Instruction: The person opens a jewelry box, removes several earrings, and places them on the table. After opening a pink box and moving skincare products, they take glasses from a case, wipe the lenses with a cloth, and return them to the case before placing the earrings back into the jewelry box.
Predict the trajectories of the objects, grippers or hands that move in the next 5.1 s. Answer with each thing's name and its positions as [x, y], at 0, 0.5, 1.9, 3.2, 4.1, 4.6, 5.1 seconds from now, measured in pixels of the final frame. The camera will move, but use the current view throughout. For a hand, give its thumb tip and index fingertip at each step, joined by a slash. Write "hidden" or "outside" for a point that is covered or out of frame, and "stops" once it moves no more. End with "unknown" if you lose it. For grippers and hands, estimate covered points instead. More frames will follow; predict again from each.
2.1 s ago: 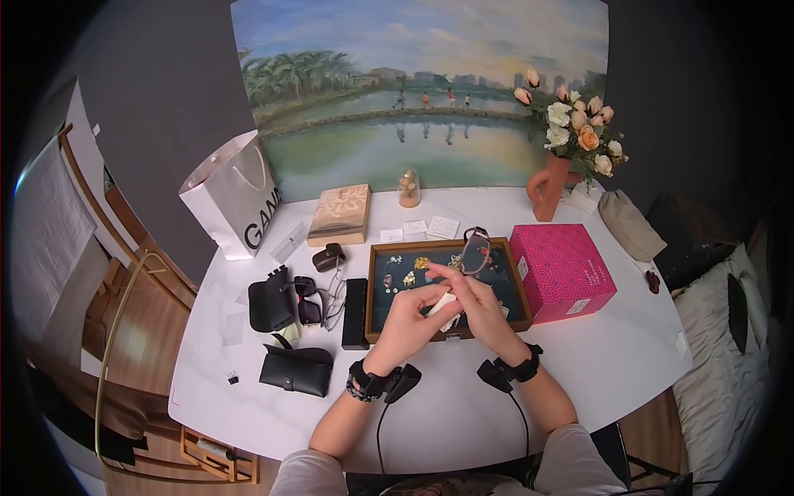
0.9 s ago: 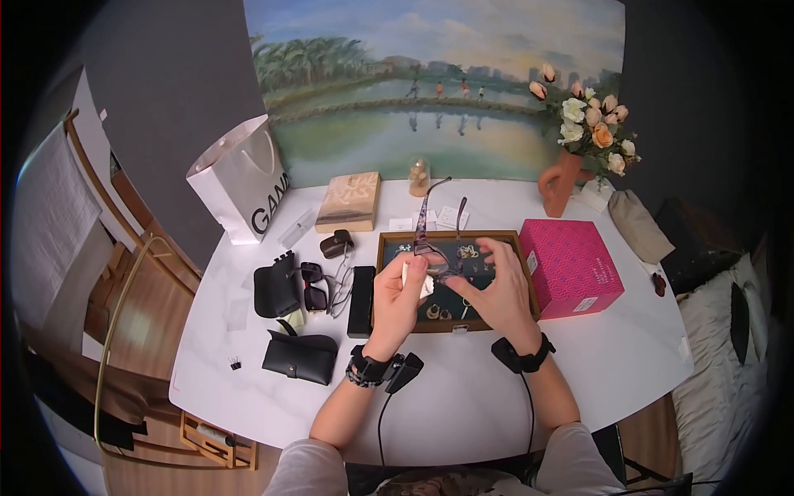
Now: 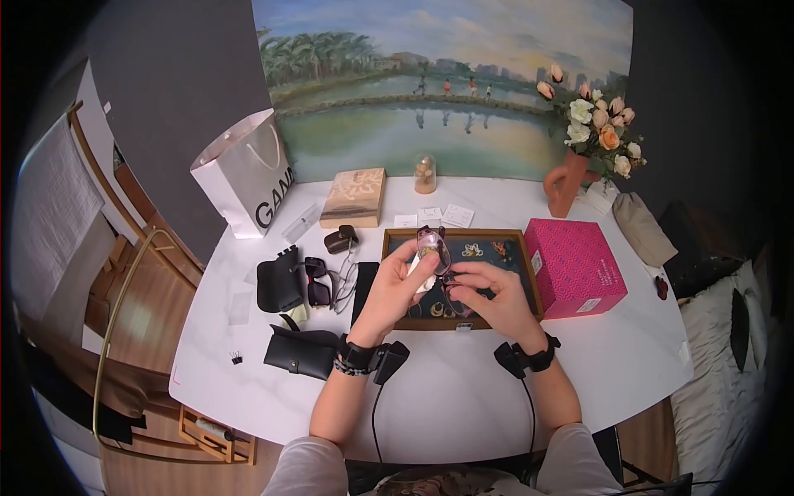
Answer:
purple patterned eyeglasses: [440, 267] [460, 307] [446, 331] [455, 333] [453, 338] hidden hidden
white cleaning cloth: [422, 275] [438, 298] [428, 374] stops
black leather glasses case with strap: [303, 352] [303, 352] [299, 356] [432, 352] [433, 353] [439, 347] [438, 343]
left hand: [434, 257]/[434, 236] [462, 291]/[466, 284] [320, 364]/[311, 345] [415, 375]/[403, 338] [417, 364]/[411, 338] [422, 358]/[422, 330] [419, 346]/[409, 311]
right hand: [453, 291]/[448, 272] [472, 275]/[464, 256] [478, 325]/[476, 324] [486, 324]/[484, 326] [466, 349]/[465, 333] [469, 351]/[474, 329] [473, 349]/[473, 327]

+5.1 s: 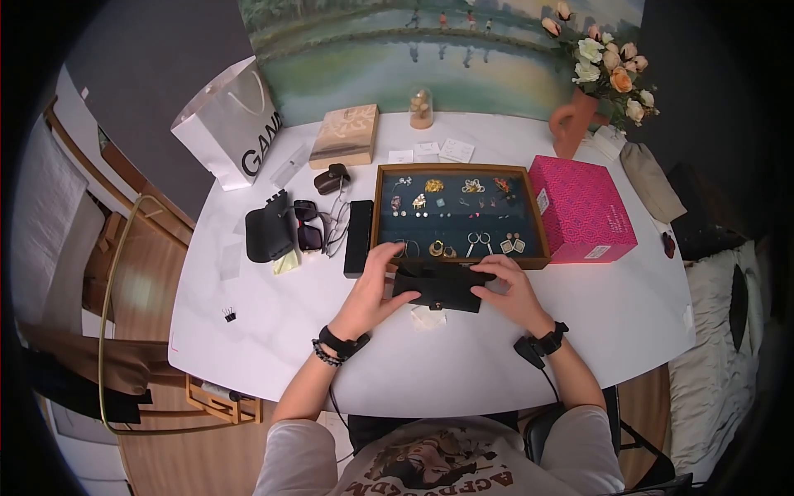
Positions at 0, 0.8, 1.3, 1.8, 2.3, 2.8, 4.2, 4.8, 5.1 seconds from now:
black leather glasses case with strap: [438, 286] [445, 292] [442, 285] [444, 285] [443, 290] [461, 318] [442, 293] stops
left hand: [417, 289]/[404, 251] [410, 311]/[431, 278] [416, 296]/[410, 273] [427, 288]/[422, 269] [420, 290]/[415, 270] [437, 314]/[438, 284] [426, 289]/[417, 266] stops
right hand: [476, 293]/[475, 269] [469, 295]/[471, 279] [472, 290]/[479, 262] [475, 285]/[479, 250] [504, 258]/[489, 248] [469, 285]/[451, 287] [458, 316]/[452, 305] [462, 310]/[455, 301] [462, 310]/[455, 301]

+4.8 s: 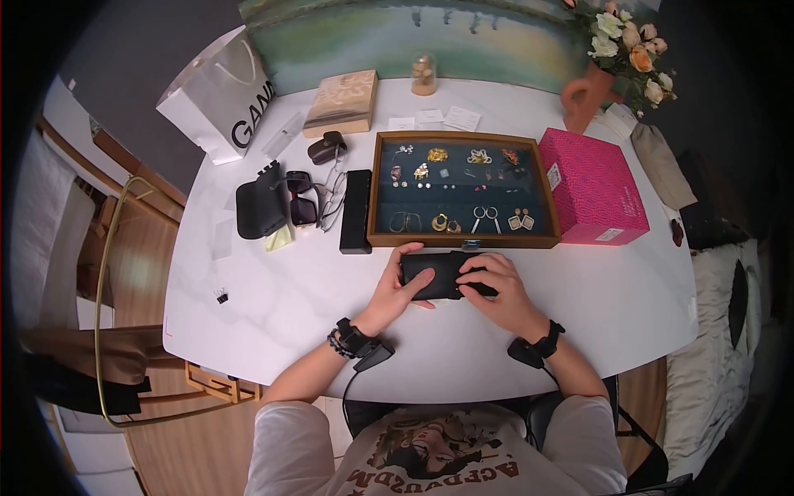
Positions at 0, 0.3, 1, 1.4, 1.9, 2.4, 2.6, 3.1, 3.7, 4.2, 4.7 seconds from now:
black leather glasses case with strap: [449, 275] [450, 276] [449, 276] [448, 275] [451, 277] [453, 281] [453, 283] [454, 285] [498, 269] [529, 275] [529, 275]
left hand: [432, 272]/[423, 246] [433, 272]/[424, 245] [433, 273]/[425, 246] [432, 271]/[423, 245] [433, 271]/[425, 246] [433, 274]/[427, 245] [436, 278]/[430, 247] [439, 282]/[437, 249] [412, 258]/[421, 248] [343, 219]/[344, 210] [360, 257]/[345, 213]
right hand: [467, 292]/[460, 282] [467, 292]/[461, 282] [463, 300]/[456, 284] [461, 303]/[453, 285] [464, 301]/[461, 288] [466, 311]/[455, 283] [466, 313]/[450, 282] [466, 309]/[456, 268] [463, 301]/[458, 285] [436, 289]/[439, 286] [438, 299]/[438, 291]

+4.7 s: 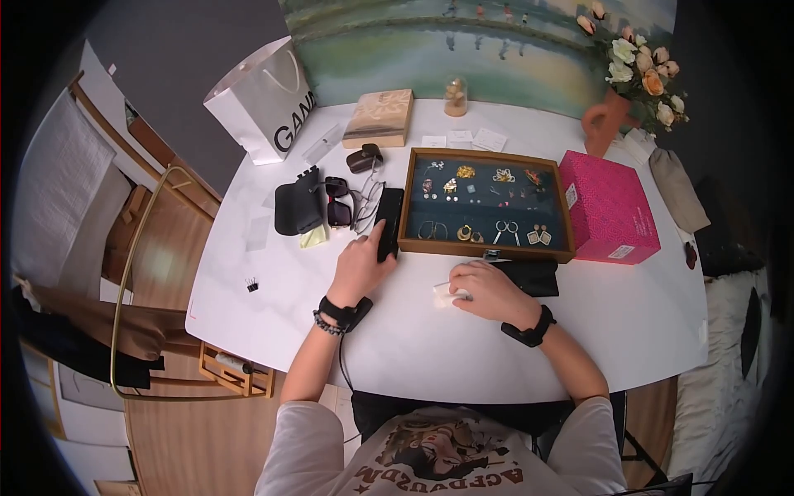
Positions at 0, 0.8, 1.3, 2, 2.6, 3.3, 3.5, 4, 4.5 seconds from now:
white cleaning cloth: [447, 294] [476, 251] [480, 238] [486, 226] [508, 224] [512, 258] [503, 271] [496, 213] [506, 247]
long black rectangular glasses case: [388, 223] [447, 297] [462, 283] stops
thin dark-framed eyeglasses: [368, 207] [368, 207] [376, 194] [378, 192] [484, 236] [499, 228] [488, 237] [482, 187] [486, 202]
left hand: [390, 258]/[379, 217] [422, 315]/[441, 279] [374, 216]/[378, 204] [389, 205]/[375, 206] [479, 194]/[494, 207] [487, 229]/[484, 224] [479, 249]/[478, 250] [477, 203]/[473, 207] [474, 204]/[481, 204]
right hand: [458, 301]/[458, 294] [486, 252]/[486, 247] [489, 234]/[485, 230] [498, 224]/[492, 224] [519, 207]/[511, 207] [501, 227]/[495, 232] [496, 240]/[487, 237] [505, 199]/[504, 190] [507, 219]/[505, 218]

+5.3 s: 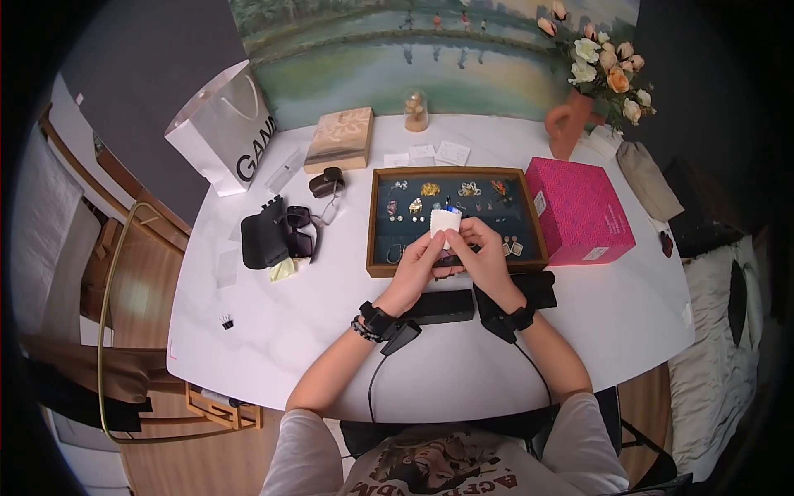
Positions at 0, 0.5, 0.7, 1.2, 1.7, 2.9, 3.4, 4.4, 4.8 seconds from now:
white cleaning cloth: [444, 224] [441, 233] [436, 230] [417, 219] [413, 218] [449, 238] [453, 242] [456, 250] [466, 233]
thin dark-framed eyeglasses: [450, 236] [445, 245] [447, 247] [430, 243] [430, 242] [448, 244] [449, 246] [446, 241] [463, 244]
left hand: [441, 234]/[458, 230] [444, 240]/[452, 231] [438, 232]/[445, 219] [414, 214]/[427, 209] [412, 214]/[421, 209] [444, 236]/[451, 226] [443, 236]/[455, 235] [448, 238]/[454, 244] [452, 244]/[463, 227]
right hand: [447, 235]/[450, 236] [450, 254]/[450, 233] [443, 259]/[457, 223] [437, 272]/[441, 266] [433, 273]/[440, 268] [463, 242]/[459, 245] [461, 244]/[464, 254] [459, 251]/[463, 252] [464, 243]/[460, 251]

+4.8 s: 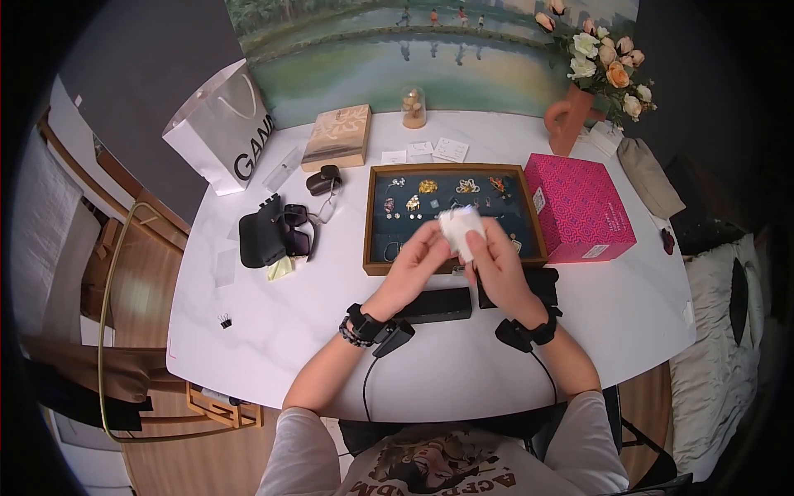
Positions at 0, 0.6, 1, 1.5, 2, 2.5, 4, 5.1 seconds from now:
white cleaning cloth: [462, 231] [447, 234] [478, 212] [463, 224] [456, 237] [458, 244] stops
thin dark-framed eyeglasses: [459, 242] [452, 228] [458, 234] [437, 223] [433, 219] [433, 221] [425, 215] [443, 219]
left hand: [447, 242]/[458, 225] [461, 255]/[464, 247] [465, 261]/[467, 252] [442, 238]/[444, 216] [444, 243]/[446, 215] [445, 244]/[446, 216] [442, 240]/[436, 210] [454, 249]/[457, 216]
right hand: [460, 241]/[456, 250] [461, 241]/[454, 221] [485, 223]/[481, 196] [469, 237]/[467, 215] [465, 244]/[456, 223] [470, 242]/[464, 222] [463, 245]/[469, 237] [485, 228]/[493, 225]

